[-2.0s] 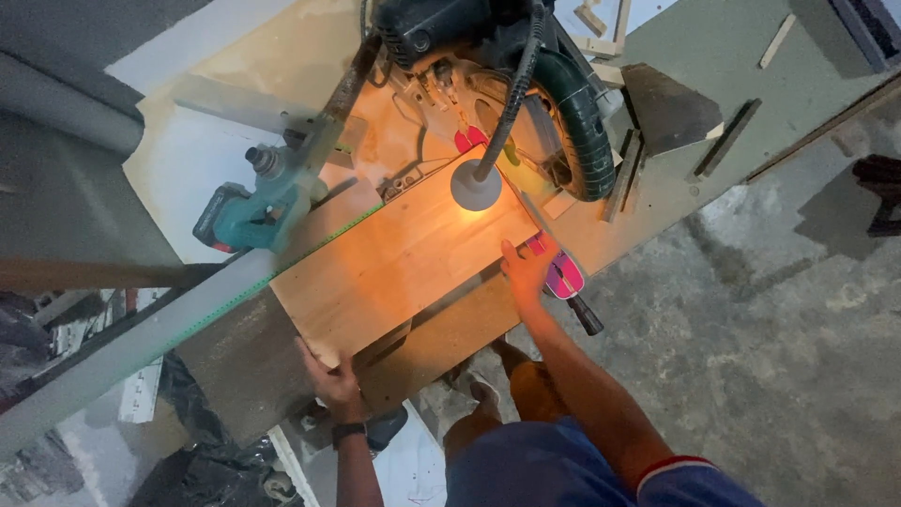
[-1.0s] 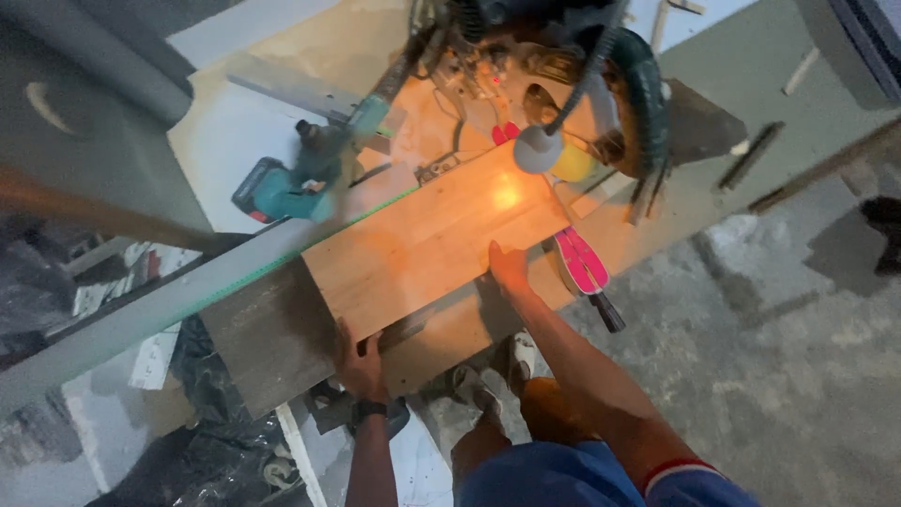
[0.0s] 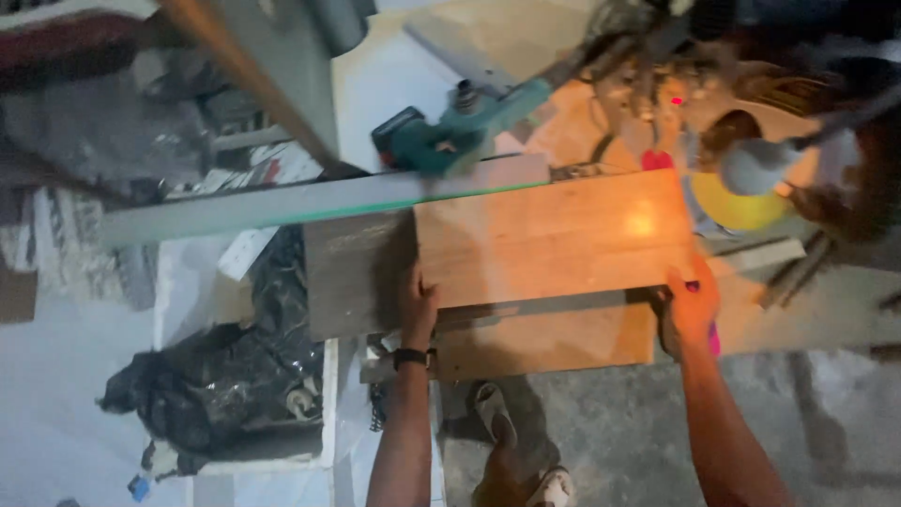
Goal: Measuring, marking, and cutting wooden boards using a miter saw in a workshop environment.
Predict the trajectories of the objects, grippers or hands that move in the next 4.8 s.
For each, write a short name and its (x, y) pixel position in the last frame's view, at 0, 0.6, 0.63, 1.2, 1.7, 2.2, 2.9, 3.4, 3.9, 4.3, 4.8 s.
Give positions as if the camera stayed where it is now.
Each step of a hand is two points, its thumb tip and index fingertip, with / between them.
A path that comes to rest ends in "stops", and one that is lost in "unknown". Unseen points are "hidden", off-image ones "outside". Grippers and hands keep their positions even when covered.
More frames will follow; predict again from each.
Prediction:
miter saw with lamp: (774, 92) (774, 92) (774, 92) (774, 92) (774, 92) (774, 92) (774, 92) (774, 92) (774, 92) (807, 101) (862, 215)
left hand: (434, 290)/(421, 262) (434, 288)/(418, 258) (434, 287)/(419, 258) (435, 287)/(418, 259) (451, 308)/(428, 271) (452, 311)/(430, 276) (549, 304)/(545, 248) (552, 283)/(569, 243) (543, 283)/(566, 239) (542, 292)/(564, 240) (550, 273)/(562, 240)
right hand: (665, 270)/(690, 259) (665, 267)/(696, 258) (665, 266)/(695, 259) (663, 266)/(685, 257) (670, 268)/(694, 255) (614, 279)/(601, 258) (607, 278)/(599, 254) (602, 279)/(598, 252) (870, 253)/outside (864, 167)/outside outside

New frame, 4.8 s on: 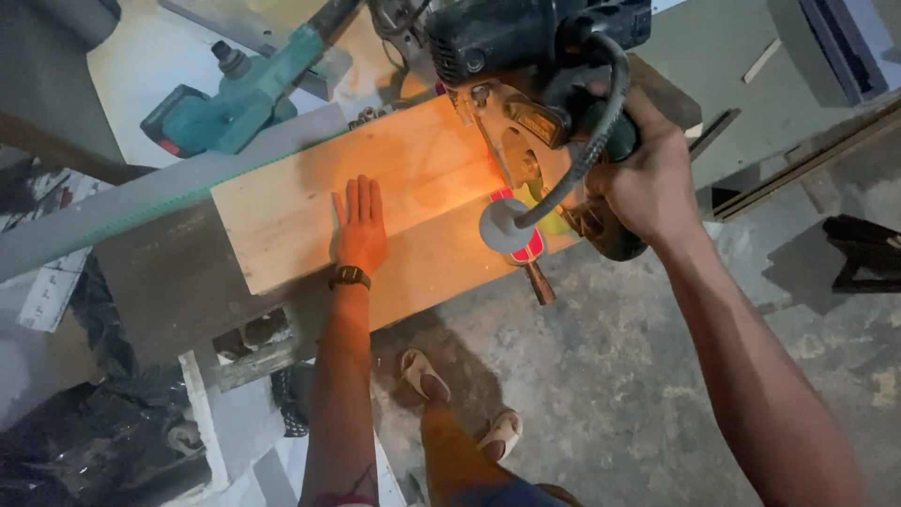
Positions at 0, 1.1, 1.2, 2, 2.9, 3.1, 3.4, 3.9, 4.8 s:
miter saw with lamp: (542, 70) (558, 101) (556, 101) (555, 121) (543, 110) (538, 100) (531, 90) (520, 67) (491, 15)
right hand: (591, 173)/(588, 92) (560, 229)/(618, 158) (561, 234)/(616, 165) (572, 240)/(608, 182) (565, 228)/(595, 177) (559, 222)/(591, 170) (556, 217)/(587, 164) (543, 196)/(575, 142) (514, 147)/(543, 93)

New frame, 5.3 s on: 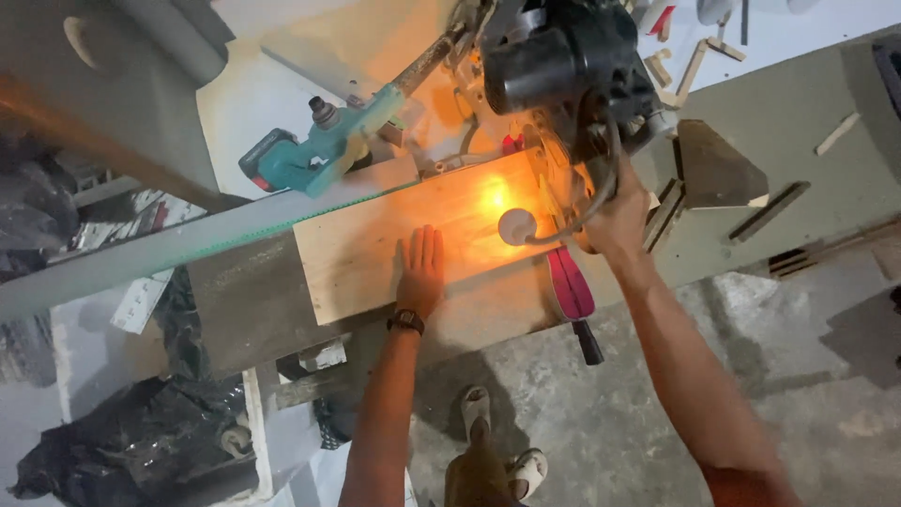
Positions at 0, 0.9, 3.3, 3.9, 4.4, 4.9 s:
wide light wooden board: (425, 237) (424, 242) outside outside outside outside
miter saw with lamp: (570, 73) (568, 5) hidden hidden hidden hidden
left hand: (433, 261)/(439, 233) (432, 268)/(432, 261) outside outside unknown
right hand: (576, 183)/(594, 146) (598, 95)/(650, 6) outside outside outside outside

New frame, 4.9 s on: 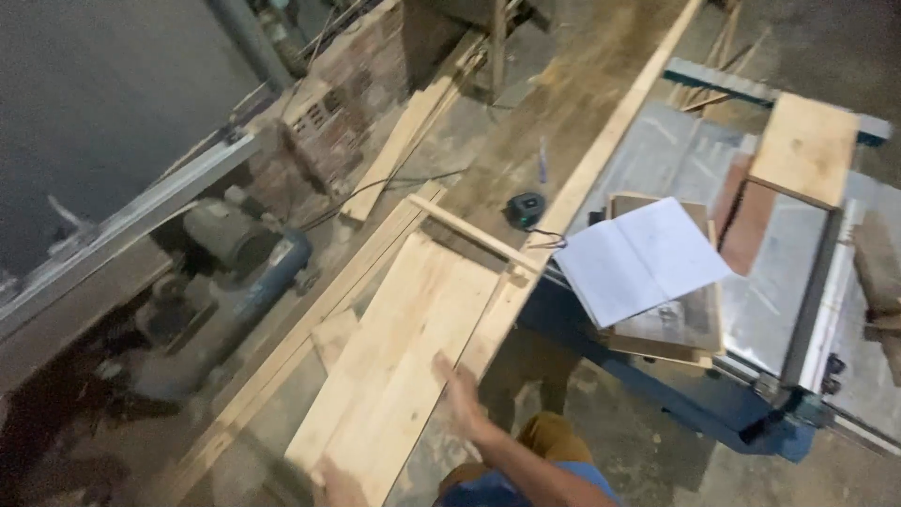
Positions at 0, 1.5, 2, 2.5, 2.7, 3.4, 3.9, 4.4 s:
wide light wooden board: (394, 366) (401, 326) (391, 350) (394, 351) (393, 352) (401, 334) (408, 326) (426, 322)
black and green tape measure: (525, 210) (525, 210) (525, 210) (525, 210) (525, 210) (525, 210) (522, 202) (517, 270)
left hand: (320, 455)/(330, 459) (335, 426)/(340, 436) (320, 455)/(320, 454) (312, 448)/(303, 447) (316, 450)/(305, 443) (339, 419)/(311, 433) (344, 406)/(311, 421) (499, 262)/(504, 255)
right hand: (439, 355)/(431, 355) (482, 252)/(494, 241) (459, 273)/(477, 255) (463, 279)/(486, 260) (471, 277)/(489, 264) (474, 272)/(483, 250) (526, 224)/(514, 187) (519, 294)/(513, 241)

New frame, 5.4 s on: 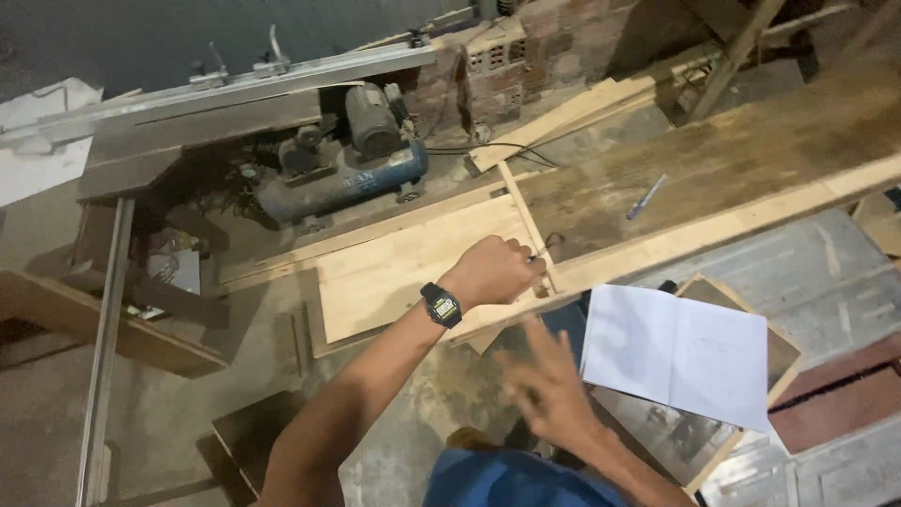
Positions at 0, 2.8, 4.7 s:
black and green tape measure: (532, 262) (542, 265) (561, 261)
blue pen: (646, 197) (653, 229) (760, 199)
left hand: (530, 275)/(528, 270) (567, 249)/(565, 256) (574, 259)/(574, 269)
right hand: (527, 395)/(500, 353) (664, 225)/(664, 209) (751, 191)/(744, 193)

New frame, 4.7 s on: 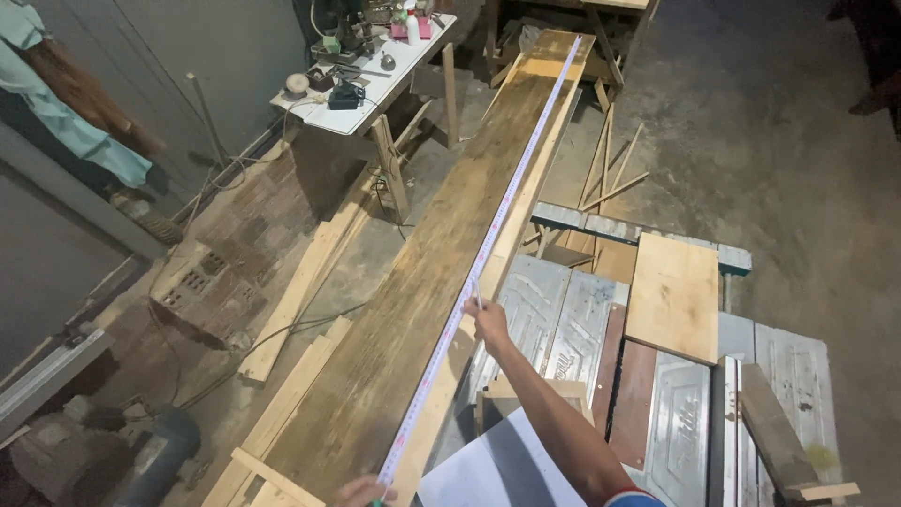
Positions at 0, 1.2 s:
black and green tape measure: (376, 500) outside
blue pen: (477, 297) outside
left hand: (385, 487)/(395, 491) outside
right hand: (466, 304)/(463, 305) outside

